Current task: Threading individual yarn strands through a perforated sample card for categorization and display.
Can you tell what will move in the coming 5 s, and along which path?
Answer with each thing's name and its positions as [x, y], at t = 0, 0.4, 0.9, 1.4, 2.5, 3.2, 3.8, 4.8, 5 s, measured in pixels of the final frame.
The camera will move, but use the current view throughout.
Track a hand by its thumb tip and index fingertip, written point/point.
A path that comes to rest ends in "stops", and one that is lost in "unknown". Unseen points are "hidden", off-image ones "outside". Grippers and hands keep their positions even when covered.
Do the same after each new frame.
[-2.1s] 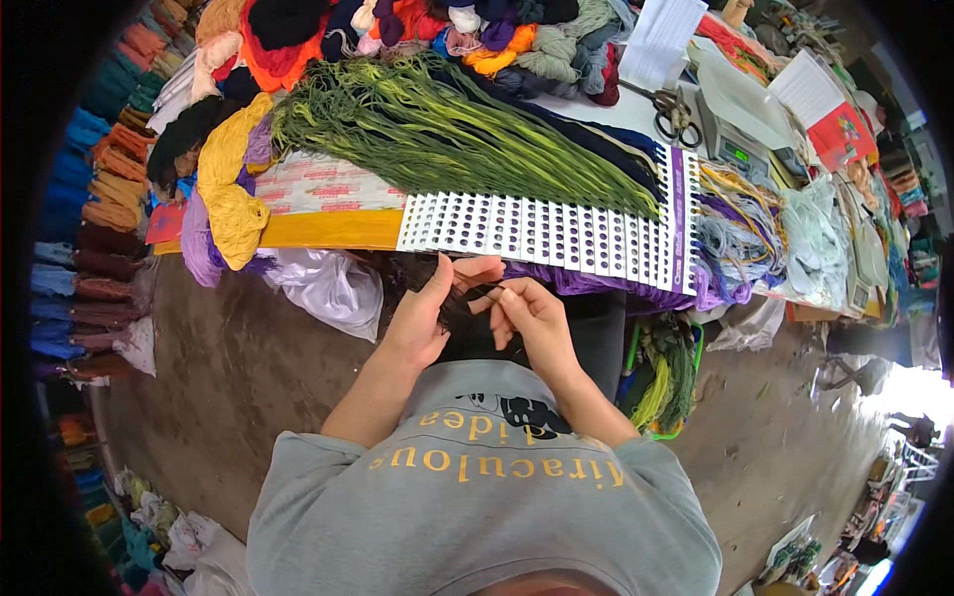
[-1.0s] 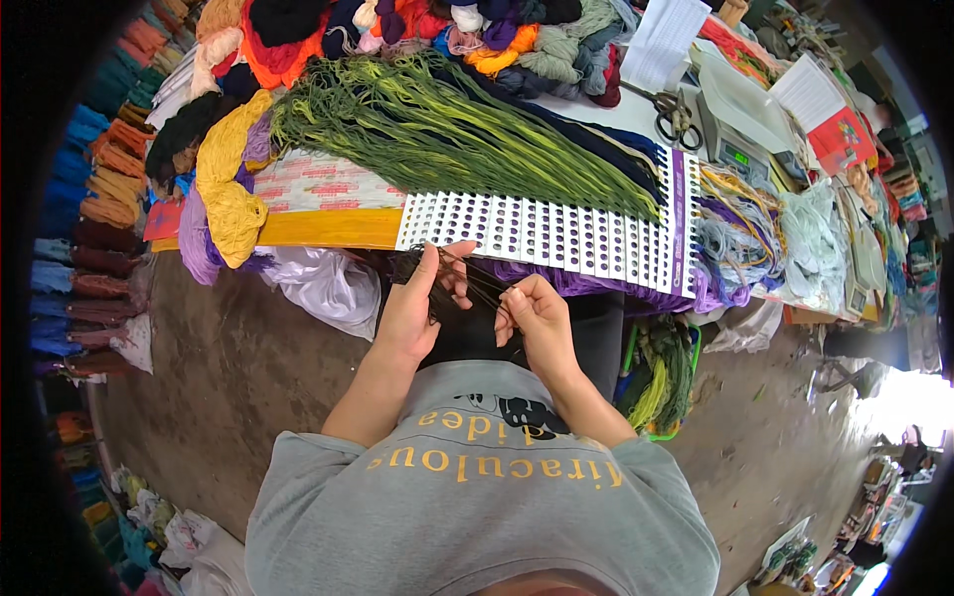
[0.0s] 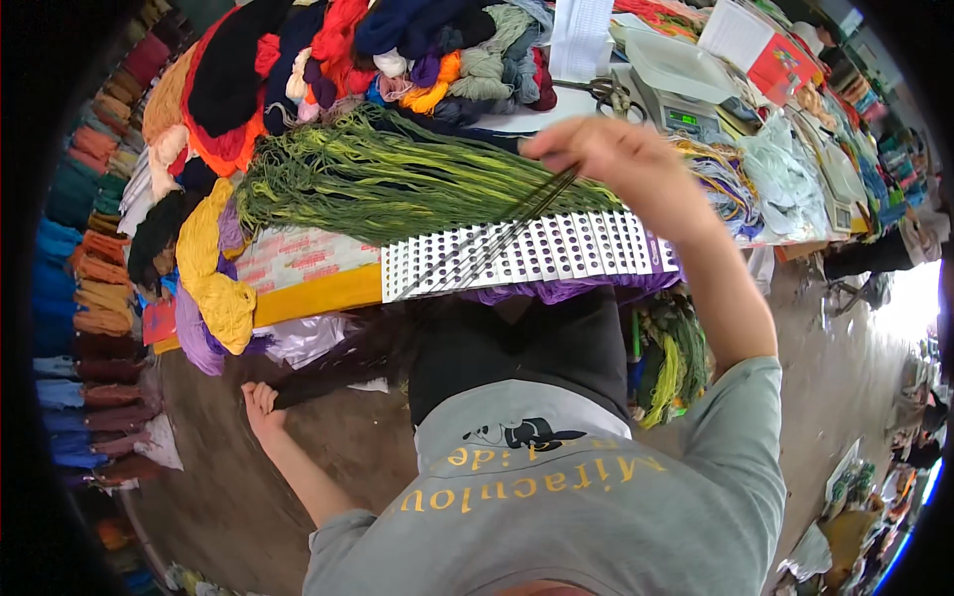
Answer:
dark brown yarn bundle: [310, 384] [292, 402] [276, 350] [328, 283] [329, 277] [328, 301] [282, 306] [367, 288] [361, 287]
dark brown yarn strand: [499, 231] [716, 143] [486, 222] [520, 240] [512, 243] [453, 245] [308, 249] [257, 261] [257, 261]
white perforated sample card: [525, 253] [525, 253] [525, 253] [524, 254] [517, 257] [512, 254] [508, 253] [457, 276] [457, 276]
left hand: [242, 382]/[246, 389] [217, 427]/[216, 410] [324, 267]/[342, 257] [377, 253]/[384, 251] [385, 248]/[390, 258] [320, 236]/[331, 236] [241, 244]/[246, 240] [338, 244]/[380, 229] [331, 248]/[372, 231]

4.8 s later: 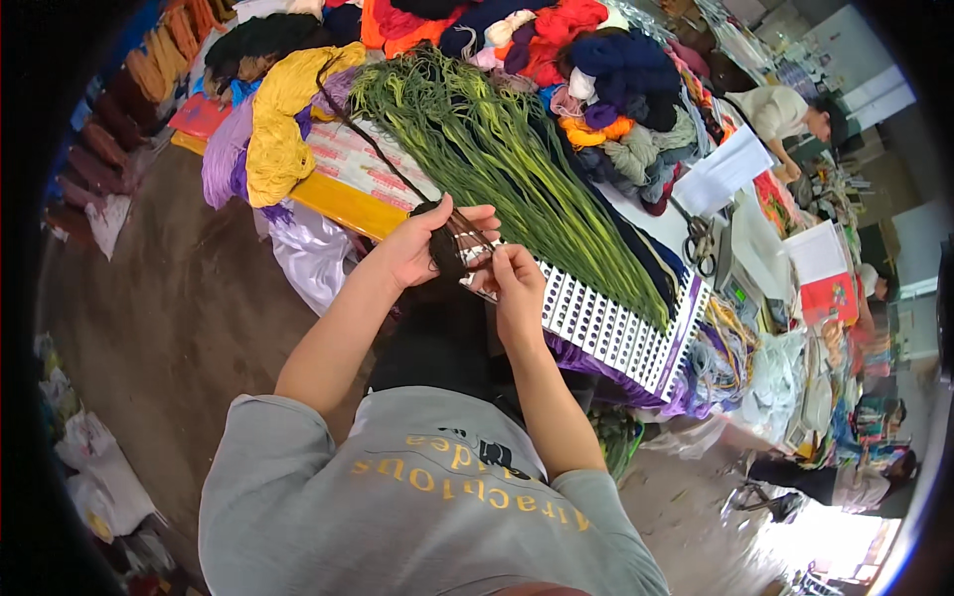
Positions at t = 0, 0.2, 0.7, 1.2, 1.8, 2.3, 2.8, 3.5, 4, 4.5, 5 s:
dark brown yarn bundle: [443, 249] [441, 245] [428, 226] [436, 242] [442, 243] [361, 272] [278, 268] [439, 212] [425, 202] [438, 204] [312, 185]
dark brown yarn strand: [474, 235] [477, 239] [481, 258] [473, 254] [476, 253] [592, 287] [642, 274] [592, 306] [593, 304] [532, 277] [399, 164]
left hand: [449, 193]/[491, 210] [445, 192]/[486, 207] [443, 190]/[485, 205] [452, 192]/[494, 207] [450, 194]/[495, 208] [310, 227]/[299, 240] [345, 211]/[364, 209] [475, 230]/[466, 241] [459, 207]/[455, 220] [460, 216]/[454, 224] [355, 86]/[352, 101]
right hand: [500, 249]/[487, 257] [507, 254]/[495, 264] [517, 264]/[503, 275] [501, 268]/[489, 286] [498, 272]/[488, 285] [771, 286]/[758, 276] [619, 241]/[623, 228] [486, 231]/[487, 237] [485, 239]/[488, 244] stops

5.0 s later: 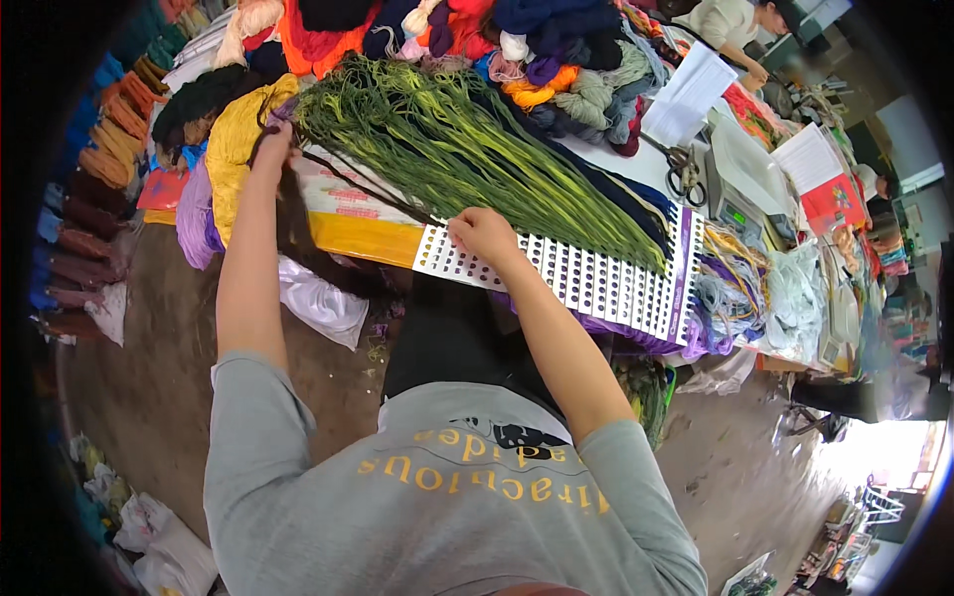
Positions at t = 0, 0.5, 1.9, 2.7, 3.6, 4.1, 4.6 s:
dark brown yarn bundle: [294, 216] [428, 240] [420, 240] [421, 241] [303, 306] [413, 224] [420, 208]
dark brown yarn strand: hidden hidden [456, 236] [451, 219] [734, 286] [602, 269] [601, 269]
left hand: [307, 114]/[311, 128] [438, 195]/[473, 209] [416, 175]/[459, 186] [419, 176]/[462, 186] [227, 275]/[242, 255] [439, 215]/[453, 230] [452, 217]/[448, 233]
right hand: [465, 226]/[468, 236] [445, 231]/[443, 234] [487, 232]/[477, 244] [474, 237]/[469, 253] [871, 265]/[862, 265] [482, 223]/[479, 230] [477, 224]/[484, 226]

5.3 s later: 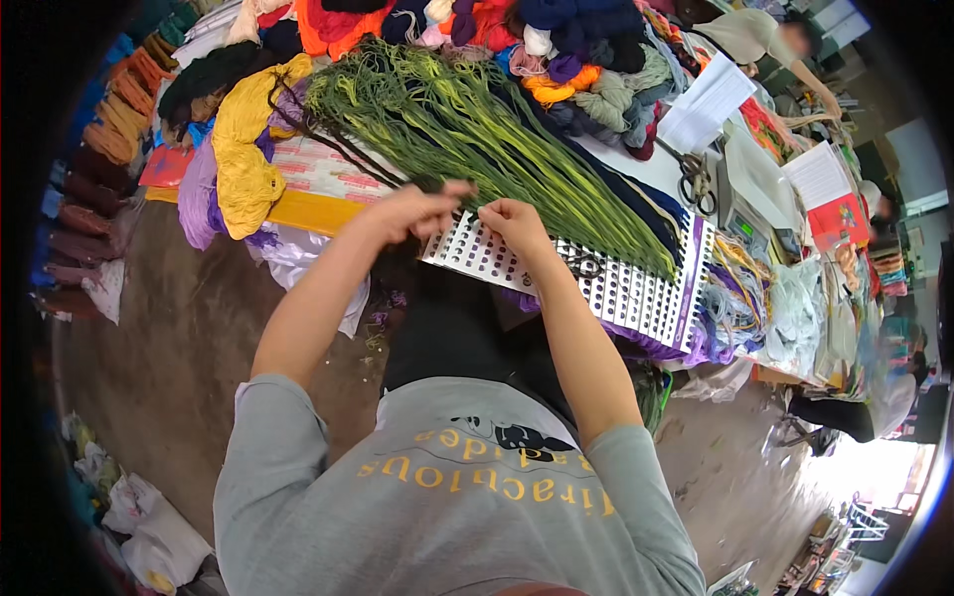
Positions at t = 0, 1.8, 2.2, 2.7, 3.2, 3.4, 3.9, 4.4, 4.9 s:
dark brown yarn bundle: [417, 194] [257, 201] [363, 187] [339, 209] [445, 265] [440, 270] [425, 256] [428, 262] [417, 253]
dark brown yarn strand: [544, 250] [363, 167] [406, 184] [393, 177] hidden hidden hidden hidden hidden
dark brown yarn strand: hidden hidden hidden hidden [468, 248] [469, 252] [473, 264] [472, 267] [469, 273]
left hand: [454, 201]/[466, 197] [294, 102]/[285, 103] [399, 182]/[402, 176] [368, 172]/[372, 174] [446, 215]/[498, 230] [436, 212]/[489, 224] [432, 212]/[478, 223] [431, 212]/[481, 224] [421, 209]/[477, 222]
right hand: [480, 216]/[480, 222] [472, 221]/[474, 224] [475, 220]/[477, 223] [480, 218]/[480, 220] [482, 258]/[474, 266] [496, 259]/[483, 269] [505, 265]/[494, 276] stops

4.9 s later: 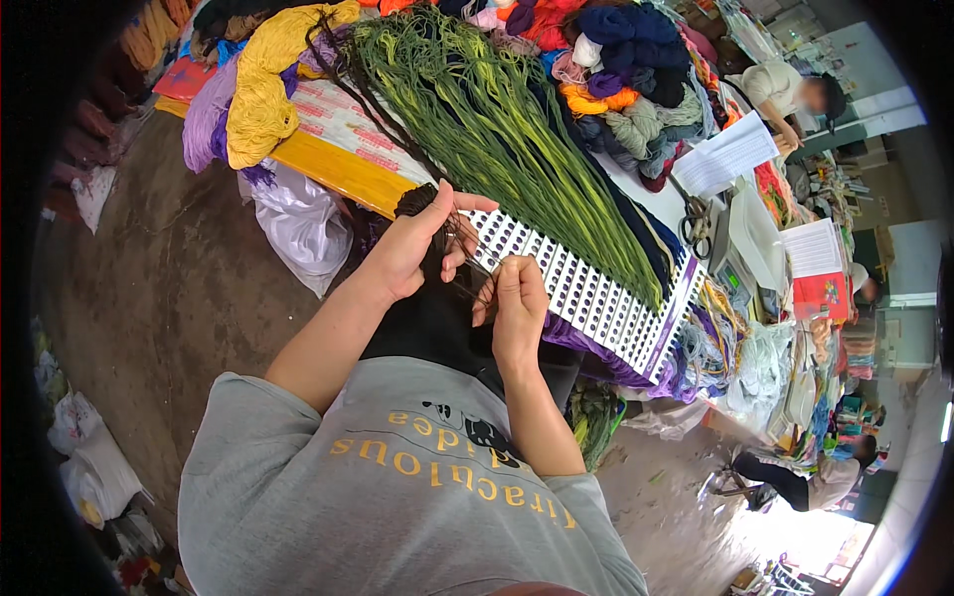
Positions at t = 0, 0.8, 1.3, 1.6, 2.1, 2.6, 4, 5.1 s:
dark brown yarn bundle: [425, 223] [423, 221] [407, 248] [315, 259] [279, 240] [443, 182] [357, 169] [452, 223]
dark brown yarn strand: [471, 256] [470, 258] [499, 259] [619, 296] [628, 274] [599, 291] [429, 154] [401, 122]
left hand: [442, 180]/[492, 209] [443, 182]/[490, 203] [418, 199]/[395, 256] [248, 217]/[247, 229] [385, 182]/[410, 185] [486, 202]/[478, 214] [377, 92]/[390, 92] [476, 168]/[513, 195]
right hand: [512, 262]/[497, 273] [507, 262]/[497, 272] [560, 264]/[560, 259] [823, 317]/[817, 313] [575, 229]/[584, 212] [503, 209]/[499, 216] [495, 212]/[494, 223] [489, 214]/[480, 220]

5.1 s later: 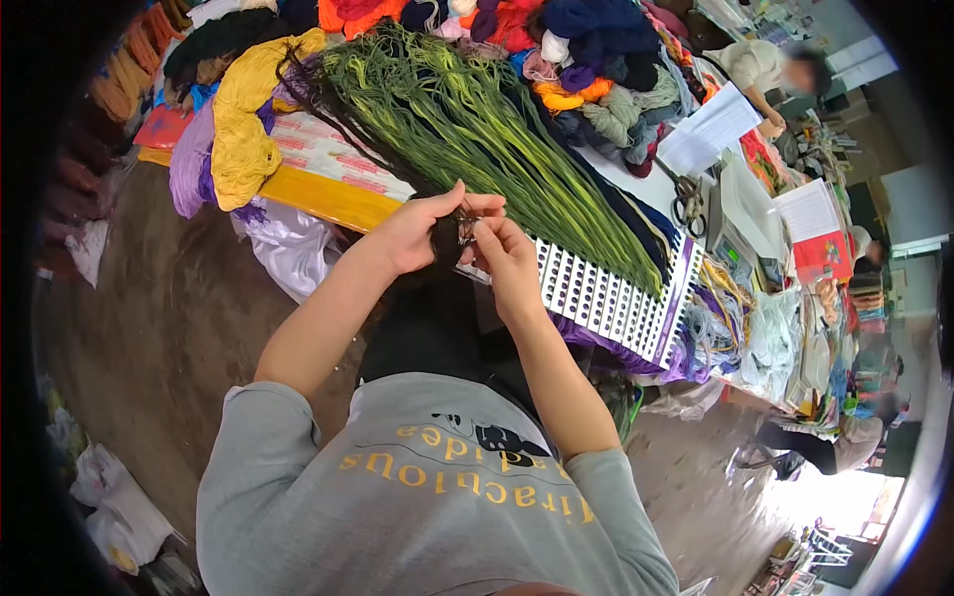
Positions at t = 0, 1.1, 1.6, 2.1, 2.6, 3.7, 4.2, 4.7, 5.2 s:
dark brown yarn bundle: [444, 238] [446, 242] [435, 239] [390, 229] [274, 279] [425, 187] [391, 210] [364, 200] [382, 170]
dark brown yarn strand: hidden [477, 223] [467, 241] [494, 246] [734, 318] [599, 283] [478, 211] [431, 178] [443, 150]
left hand: [460, 182]/[500, 203] [460, 182]/[504, 206] [449, 173]/[488, 197] [393, 179]/[397, 228] [202, 231]/[216, 214] [467, 200]/[463, 214] [433, 143]/[454, 138] [391, 121]/[397, 130] [430, 126]/[436, 139]
right hand: [479, 225]/[471, 232] [496, 238]/[485, 242] [507, 235]/[496, 246] [575, 233]/[572, 235] [864, 318]/[858, 321] [499, 229]/[507, 225] [502, 226]/[508, 229] [478, 231]/[502, 218] [481, 232]/[500, 225]

